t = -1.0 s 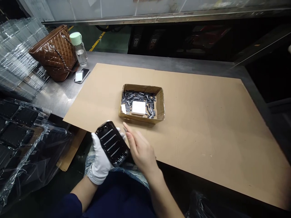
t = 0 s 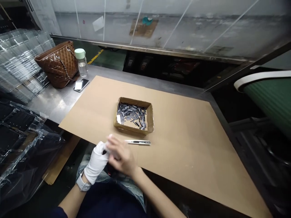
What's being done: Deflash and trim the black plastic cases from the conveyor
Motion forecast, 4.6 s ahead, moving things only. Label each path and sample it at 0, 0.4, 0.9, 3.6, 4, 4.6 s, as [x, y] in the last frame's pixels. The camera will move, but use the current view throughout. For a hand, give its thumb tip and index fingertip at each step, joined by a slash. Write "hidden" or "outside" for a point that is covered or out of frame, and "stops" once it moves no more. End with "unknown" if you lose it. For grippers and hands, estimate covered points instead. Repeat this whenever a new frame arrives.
black plastic case: [110, 162] [109, 165] [109, 164] [78, 157] [64, 161] [56, 167]
white square pad: [110, 143] [113, 146] [115, 152] [129, 123] stops
left hand: [113, 150]/[112, 150] [112, 154]/[114, 155] [111, 155]/[112, 156] [79, 153]/[78, 149] [63, 154]/[61, 155] [59, 156]/[63, 157]
right hand: [112, 155]/[105, 148] [117, 156]/[109, 148] [120, 154]/[115, 146] unknown

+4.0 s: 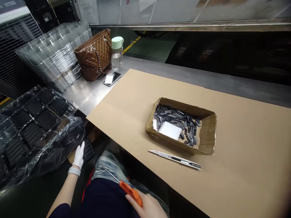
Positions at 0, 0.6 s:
black plastic case: [87, 150] [80, 153]

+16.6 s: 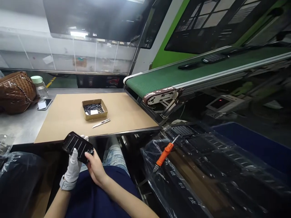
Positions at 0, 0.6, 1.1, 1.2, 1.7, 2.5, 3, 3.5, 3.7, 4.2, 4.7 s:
black plastic case: [79, 147] [79, 147] [87, 149] [89, 146] [92, 137] [88, 120] [87, 122] [87, 125] [84, 120] [86, 123] [89, 124]
right hand: [85, 153]/[85, 145] [91, 151]/[92, 148] [90, 135]/[85, 139] [92, 134]/[85, 136] [94, 131]/[91, 130] [95, 123]/[96, 117] [96, 122]/[94, 120] [93, 121]/[88, 122] [94, 122]/[88, 121] [95, 121]/[90, 121] [94, 123]/[92, 121]

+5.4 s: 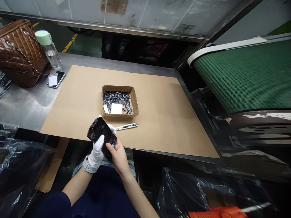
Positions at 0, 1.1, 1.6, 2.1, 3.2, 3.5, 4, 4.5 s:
black plastic case: [102, 137] [98, 137] [98, 137] [84, 131] [98, 138] [100, 141] [103, 142] [107, 147]
silver utility knife: [126, 127] [126, 127] [126, 127] [126, 127] [119, 140] [117, 142] [118, 144] [115, 144]
right hand: [107, 141]/[107, 134] [108, 143]/[102, 136] [105, 143]/[103, 134] [136, 107]/[128, 102] [116, 141]/[113, 130] [114, 144]/[111, 134] [116, 145]/[112, 134] [112, 144]/[110, 133]

